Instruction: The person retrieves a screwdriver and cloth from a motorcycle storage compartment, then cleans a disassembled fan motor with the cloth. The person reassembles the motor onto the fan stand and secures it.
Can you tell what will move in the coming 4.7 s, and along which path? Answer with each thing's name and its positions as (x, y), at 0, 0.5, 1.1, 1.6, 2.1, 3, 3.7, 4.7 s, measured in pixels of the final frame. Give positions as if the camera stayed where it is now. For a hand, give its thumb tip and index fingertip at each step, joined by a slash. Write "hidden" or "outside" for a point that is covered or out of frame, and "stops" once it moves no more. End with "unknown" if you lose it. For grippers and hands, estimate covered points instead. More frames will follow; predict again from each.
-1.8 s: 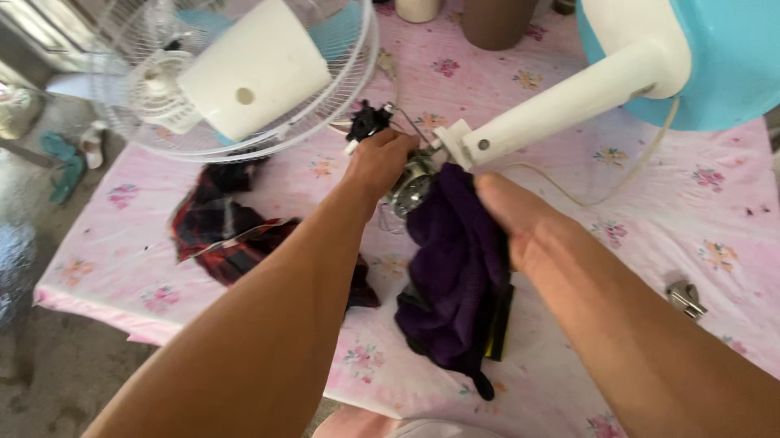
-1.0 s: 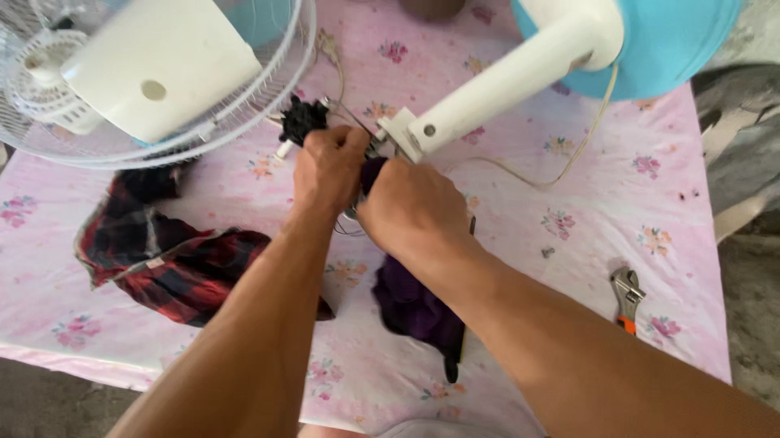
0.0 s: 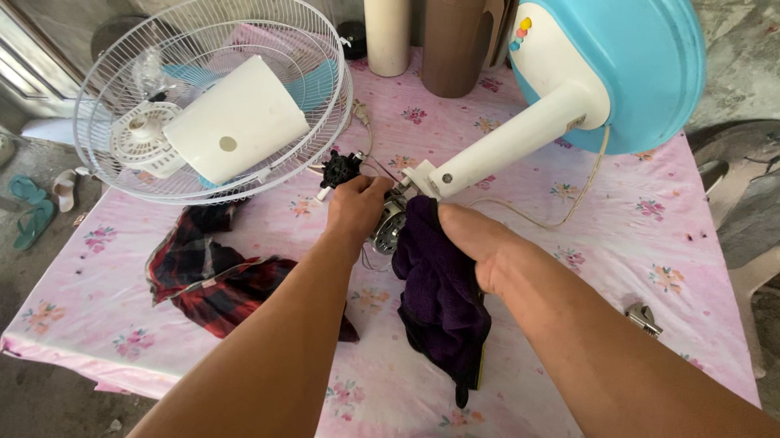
purple cloth: (439, 292) (436, 303) (437, 303) (414, 257) (456, 225) (457, 292) (416, 301) (399, 306)
metal fan motor: (389, 223) (382, 243) (378, 239) (378, 239) (378, 239) (393, 225) (387, 225) (371, 226)
small black screwdriver: hidden hidden hidden (403, 138) (482, 115) hidden hidden hidden
left hand: (386, 181)/(382, 186) (354, 203)/(355, 193) (336, 234)/(337, 199) (389, 231)/(409, 179) (430, 217)/(440, 176) (399, 254)/(357, 210) (389, 244)/(354, 199) (379, 252)/(356, 206)
right hand: (412, 218)/(411, 232) (425, 238)/(414, 257) (421, 234)/(413, 258) (407, 179)/(394, 185) (483, 130)/(458, 151) (449, 234)/(439, 262) (395, 249)/(382, 271) (391, 259)/(371, 285)

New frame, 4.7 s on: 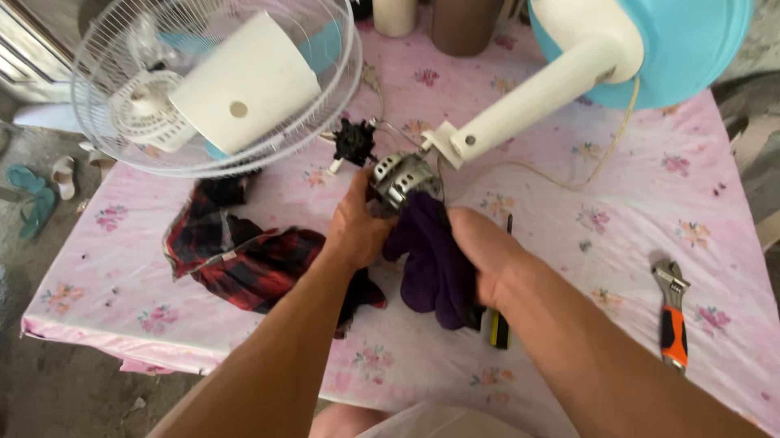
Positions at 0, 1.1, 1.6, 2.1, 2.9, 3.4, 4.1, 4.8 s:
purple cloth: (431, 262) (445, 258) (414, 265) (400, 270) (387, 287) (387, 303) (424, 280) (427, 272)
metal fan motor: (405, 180) (432, 175) (413, 175) (413, 164) (401, 159) (395, 171) (400, 194) (403, 195)
left hand: (403, 215)/(377, 171) (377, 132)/(392, 156) (380, 146)/(391, 163) (384, 150)/(399, 153) (379, 152)/(390, 157) (383, 154)/(395, 157) (377, 162)/(396, 171) (378, 164)/(392, 168)
right hand: (421, 217)/(403, 242) (422, 209)/(417, 242) (406, 208)/(393, 229) (396, 217)/(375, 223) (375, 208)/(373, 216) (367, 218)/(384, 228) (421, 223)/(399, 236) (427, 202)/(410, 218)

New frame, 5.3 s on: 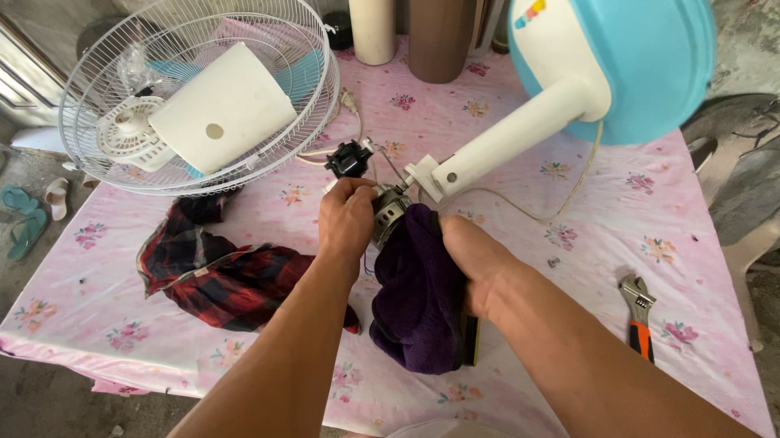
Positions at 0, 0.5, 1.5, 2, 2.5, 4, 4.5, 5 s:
purple cloth: (417, 290) (440, 280) (437, 257) (447, 281) (448, 250) (508, 189) (584, 183) (612, 190)
metal fan motor: (389, 212) (392, 217) (400, 199) (404, 208) (399, 211) (404, 220) (441, 211) (441, 211)
small black screwdriver: hidden hidden hidden hidden hidden hidden (623, 113) (623, 130)
left hand: (369, 188)/(376, 188) (380, 180)/(395, 180) (391, 168)/(384, 179) (393, 172)/(391, 185) (386, 169)/(389, 176) (380, 173)/(384, 185) (423, 175)/(406, 169) (607, 166)/(591, 149)
right hand: (420, 224)/(403, 241) (422, 221)/(415, 236) (428, 210)/(416, 216) (420, 211)/(428, 214) (440, 196)/(429, 213) (510, 104)/(490, 119) (612, 145)/(579, 147) (627, 168)/(590, 162)

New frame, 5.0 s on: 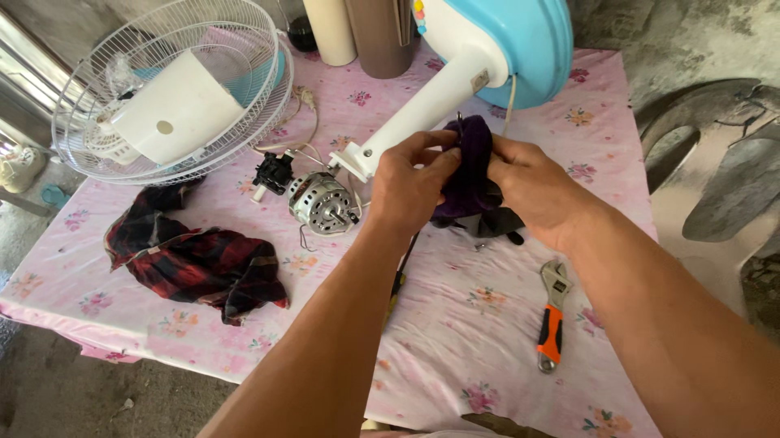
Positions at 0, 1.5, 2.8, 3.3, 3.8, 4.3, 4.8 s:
purple cloth: (469, 176) (691, 113) (473, 271) (343, 418) outside outside outside
yellow and black screwdriver: (396, 290) hidden (410, 262) (321, 342) outside outside outside
small black screwdriver: (459, 120) (467, 188) (449, 205) hidden hidden hidden hidden
left hand: (457, 154)/(454, 138) (455, 172)/(447, 190) (404, 241)/(410, 237) (327, 336)/(345, 301) outside outside outside
right hand: (473, 155)/(452, 151) outside/(748, 49) (507, 239)/(450, 231) (349, 385)/(323, 379) outside outside outside

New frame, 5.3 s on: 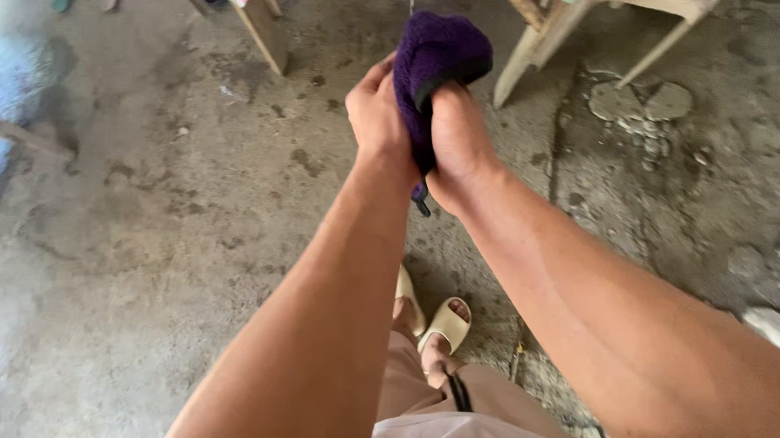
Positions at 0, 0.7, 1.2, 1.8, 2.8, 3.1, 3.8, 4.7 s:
purple cloth: (433, 75) (701, 110) outside outside outside outside outside outside
yellow and black screwdriver: (411, 10) (626, 92) (699, 105) outside outside outside outside outside
left hand: (404, 60)/(410, 49) (648, 86)/(632, 61) (756, 102)/(734, 52) (773, 118)/(706, 154) (738, 139)/(713, 135) (751, 148)/(723, 151) (665, 98)/(651, 108) outside
right hand: (423, 69)/(401, 67) (717, 88)/(639, 94) outside/(723, 83) outside outside outside outside outside

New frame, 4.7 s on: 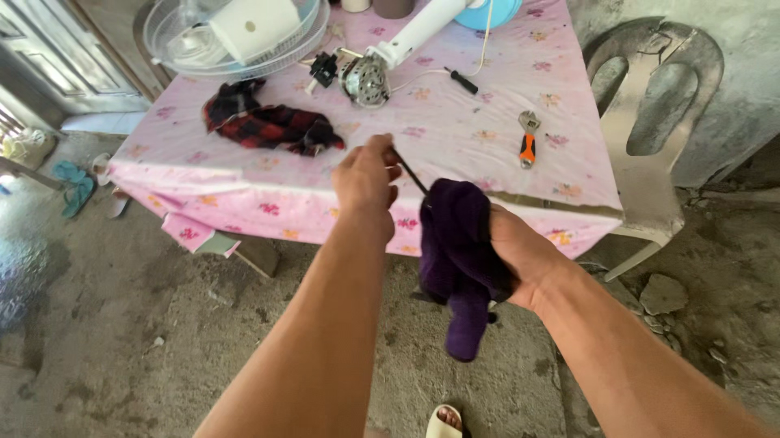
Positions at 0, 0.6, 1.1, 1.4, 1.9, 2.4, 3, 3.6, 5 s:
purple cloth: (458, 258) (422, 108) (416, 97) (422, 89) (421, 90) (419, 83) (406, 65) (412, 66) (409, 71)
metal fan motor: (364, 79) (364, 79) (367, 92) stops
yellow and black screwdriver: (414, 180) (385, 57) (383, 59) (388, 51) (386, 51) (380, 49) (376, 44) (382, 34) (377, 46)
left hand: (388, 133)/(389, 146) (326, 49)/(332, 54) (343, 51)/(346, 57) (351, 51)/(357, 58) (350, 50)/(356, 58) (347, 53)/(358, 63) (350, 50)/(360, 59) (347, 49)/(348, 57) (350, 51)/(352, 71)
right hand: (448, 207)/(438, 222) (417, 76)/(406, 78) (414, 68)/(403, 74) (413, 61)/(406, 66) (412, 60)/(405, 68) (406, 66)/(407, 66) (403, 53)/(415, 60) (404, 43)/(402, 47) (404, 56)/(410, 66)

